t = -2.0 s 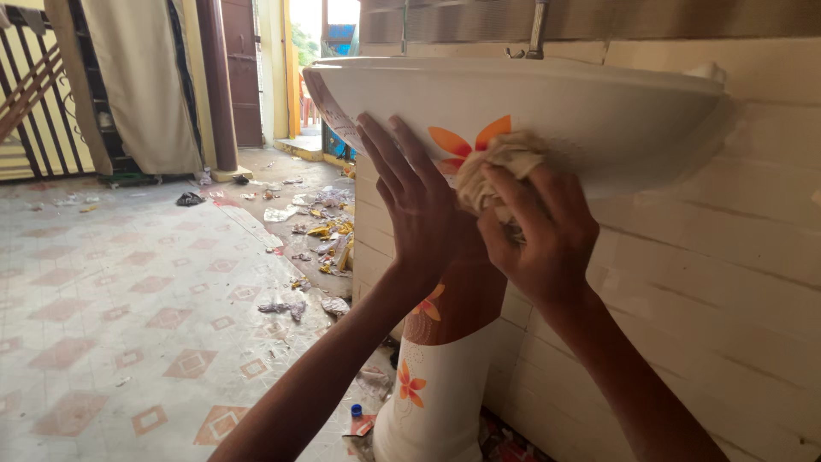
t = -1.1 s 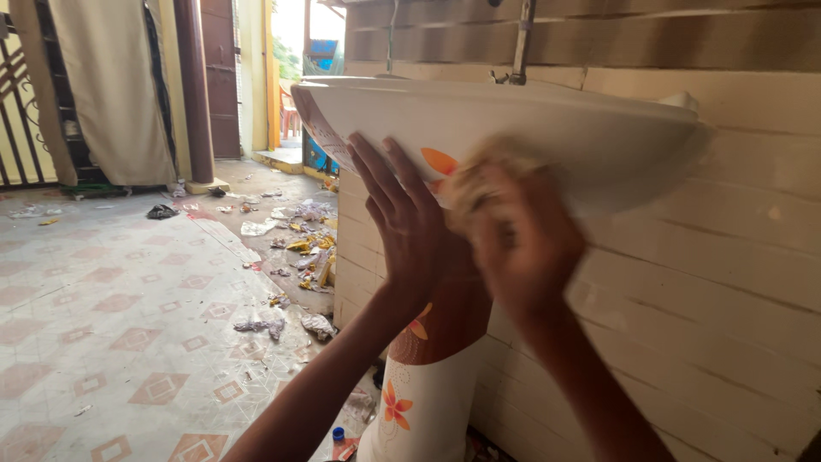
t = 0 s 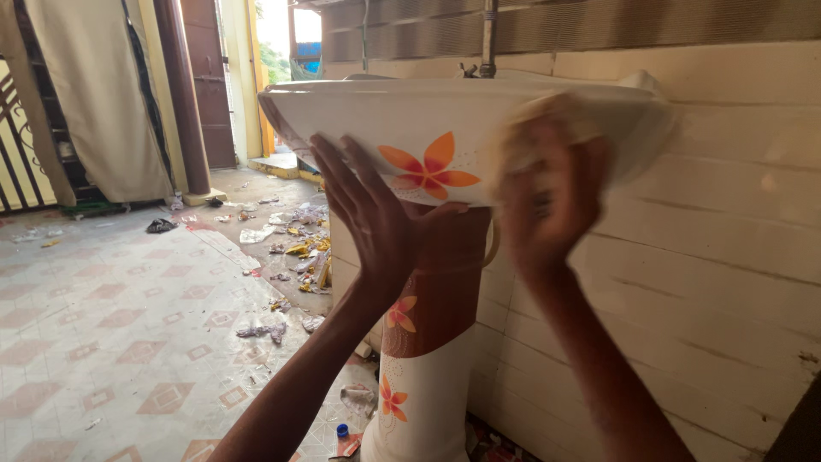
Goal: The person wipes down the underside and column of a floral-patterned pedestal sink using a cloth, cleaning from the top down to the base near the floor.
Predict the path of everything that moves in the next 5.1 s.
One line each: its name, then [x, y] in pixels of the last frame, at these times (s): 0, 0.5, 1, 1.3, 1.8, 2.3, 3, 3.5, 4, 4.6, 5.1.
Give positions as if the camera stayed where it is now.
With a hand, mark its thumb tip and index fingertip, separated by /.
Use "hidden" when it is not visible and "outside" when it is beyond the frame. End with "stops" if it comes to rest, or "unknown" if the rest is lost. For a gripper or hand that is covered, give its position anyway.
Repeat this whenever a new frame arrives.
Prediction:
beige cleaning cloth: [539, 139] [598, 134] [521, 146] [523, 151] [621, 150] [535, 163] [522, 155] [640, 159] [511, 172] [624, 153] [509, 157]
left hand: [462, 204]/[343, 141] [463, 214]/[420, 119] [471, 192]/[419, 113] [476, 192]/[420, 108] [481, 202]/[428, 107] [481, 190]/[420, 112] [472, 185]/[423, 113] [480, 200]/[420, 115] [471, 196]/[421, 118] [479, 203]/[427, 123] [475, 200]/[424, 131]
right hand: [526, 163]/[542, 122] [608, 147]/[615, 118] [504, 175]/[541, 120] [493, 175]/[539, 120] [618, 147]/[665, 124] [514, 180]/[551, 141] [506, 174]/[530, 131] [643, 150]/[675, 120] [495, 193]/[500, 165] [632, 155]/[668, 130] [493, 184]/[505, 149]

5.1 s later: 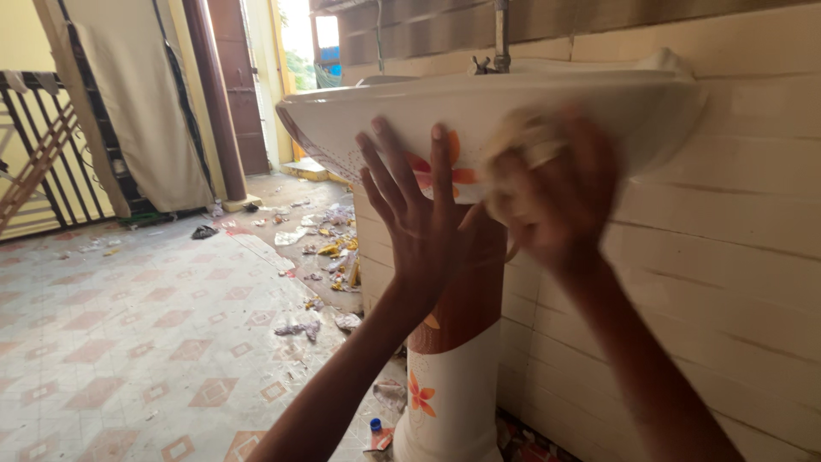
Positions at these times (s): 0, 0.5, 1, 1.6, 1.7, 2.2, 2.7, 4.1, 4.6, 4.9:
beige cleaning cloth: [526, 151] [552, 143] [594, 139] [589, 141] [587, 143] [588, 144] [489, 157] [658, 165] [574, 205] [592, 208]
left hand: [493, 197]/[435, 130] [497, 201]/[443, 132] [499, 202]/[467, 137] [497, 200]/[466, 131] [495, 201]/[466, 131] [495, 199]/[462, 145] [462, 178]/[445, 122] [509, 199]/[441, 131] [495, 203]/[450, 151] [462, 221]/[457, 194]
right hand: [510, 180]/[520, 143] [524, 172]/[539, 129] [590, 158]/[612, 110] [584, 164]/[606, 115] [582, 165]/[602, 117] [584, 170]/[606, 120] [469, 188]/[475, 148] [686, 150]/[691, 131] [607, 175]/[563, 158] [616, 172]/[589, 162]

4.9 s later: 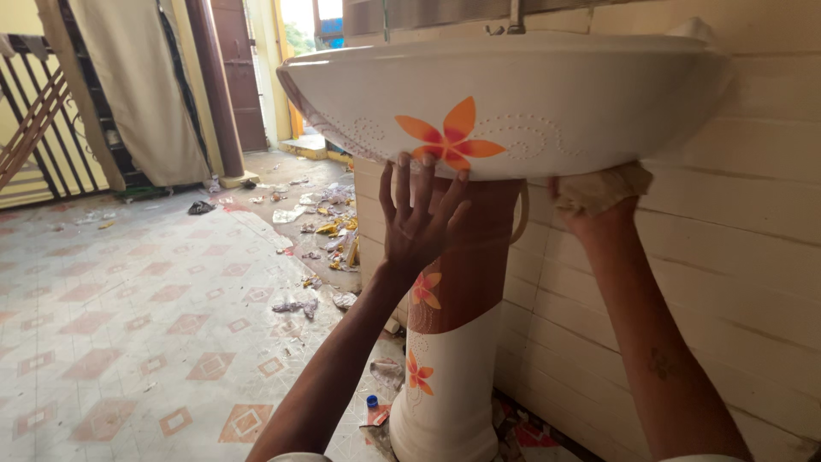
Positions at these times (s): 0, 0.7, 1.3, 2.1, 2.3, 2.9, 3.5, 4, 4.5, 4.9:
beige cleaning cloth: [600, 187] [577, 189] [612, 171] [448, 195] [485, 206] [438, 212] [473, 225] [454, 255] [466, 249] [455, 283]
left hand: [466, 198]/[464, 168] [482, 201]/[457, 173] [473, 203]/[458, 170] [423, 217]/[421, 209] [428, 218]/[413, 197] [425, 223]/[407, 192] [433, 228]/[405, 202] [432, 226]/[407, 194] [434, 250]/[401, 226] [436, 215]/[401, 207]
right hand: [629, 150]/[600, 139] [606, 147]/[579, 139] [634, 124]/[615, 131] [448, 220]/[464, 198] [474, 210]/[486, 196] [446, 242]/[444, 212] [489, 247]/[486, 214] [473, 266]/[460, 247] [488, 270]/[480, 241] [475, 308]/[464, 289]

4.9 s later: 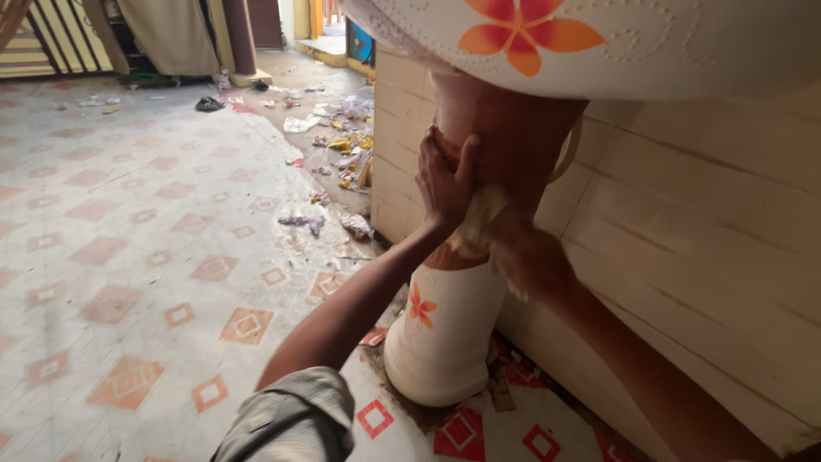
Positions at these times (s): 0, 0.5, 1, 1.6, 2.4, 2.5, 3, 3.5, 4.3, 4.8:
beige cleaning cloth: [484, 221] [493, 221] [537, 172] [528, 139] [529, 136] [528, 138] [477, 172] [500, 168] [548, 162] [567, 169]
left hand: [476, 138]/[433, 124] [474, 141]/[431, 118] [479, 140]/[437, 115] [476, 142]/[436, 119] [480, 143]/[441, 120] [479, 142]/[441, 118] [469, 147]/[436, 115] [474, 145]/[442, 119] [486, 142]/[446, 125] [527, 195]/[519, 151]
right hand: [501, 250]/[493, 228] [503, 246]/[498, 231] [537, 171]/[558, 145] [533, 129]/[557, 103] [524, 133]/[544, 107] [526, 136]/[544, 107] [483, 209]/[490, 183] [493, 199]/[507, 168] [543, 175]/[560, 147] [576, 161]/[590, 125]

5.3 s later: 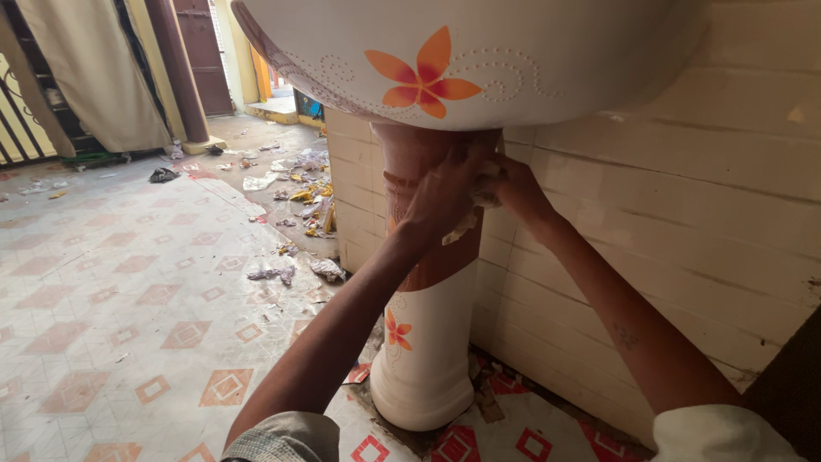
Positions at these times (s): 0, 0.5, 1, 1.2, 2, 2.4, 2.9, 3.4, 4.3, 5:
beige cleaning cloth: [480, 195] [478, 185] [471, 181] [471, 178] [459, 185] [491, 172] [451, 179] [428, 166] [478, 159] [443, 202]
left hand: [480, 189]/[488, 147] [467, 179]/[459, 157] [452, 177]/[448, 152] [451, 178]/[447, 153] [449, 180]/[441, 180] [454, 177]/[447, 181] [413, 168]/[381, 161] [408, 178]/[387, 158] [408, 187]/[387, 161] [409, 188]/[387, 161]
right hand: [476, 182]/[471, 168] [519, 158]/[514, 140] [478, 180]/[483, 148] [477, 182]/[472, 158] [440, 209]/[455, 153] [491, 179]/[501, 151] [456, 187]/[458, 168] [423, 186]/[429, 159] [479, 150]/[477, 150] [447, 220]/[441, 194]

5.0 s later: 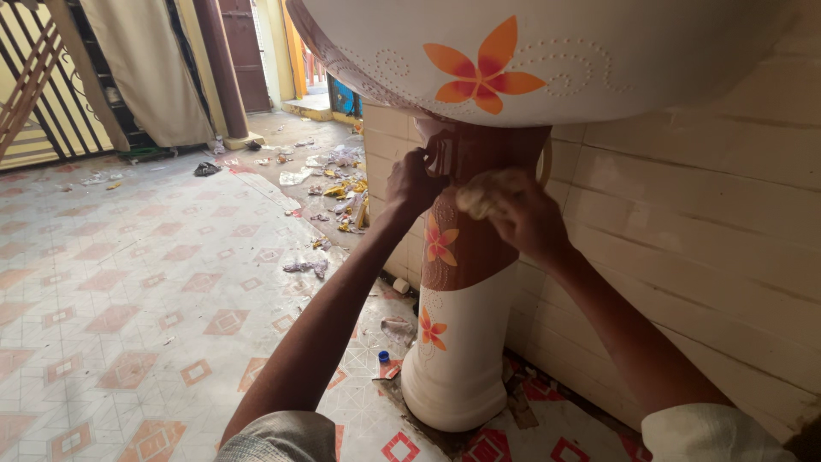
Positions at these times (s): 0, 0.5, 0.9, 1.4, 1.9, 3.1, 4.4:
beige cleaning cloth: [488, 195] [470, 194] [526, 189] [471, 201] [533, 178] [459, 205] [479, 192]
left hand: [449, 180]/[427, 152] [450, 182]/[427, 157] [447, 180]/[426, 163] [449, 182]/[425, 167] [446, 184]/[426, 169] [437, 206]/[431, 161] [447, 206]/[425, 163]
right hand: [490, 214]/[486, 186] [473, 215]/[469, 186] [531, 199]/[529, 170] [478, 217]/[467, 190] [535, 188]/[543, 166] [450, 223]/[453, 204] [481, 212]/[494, 189]

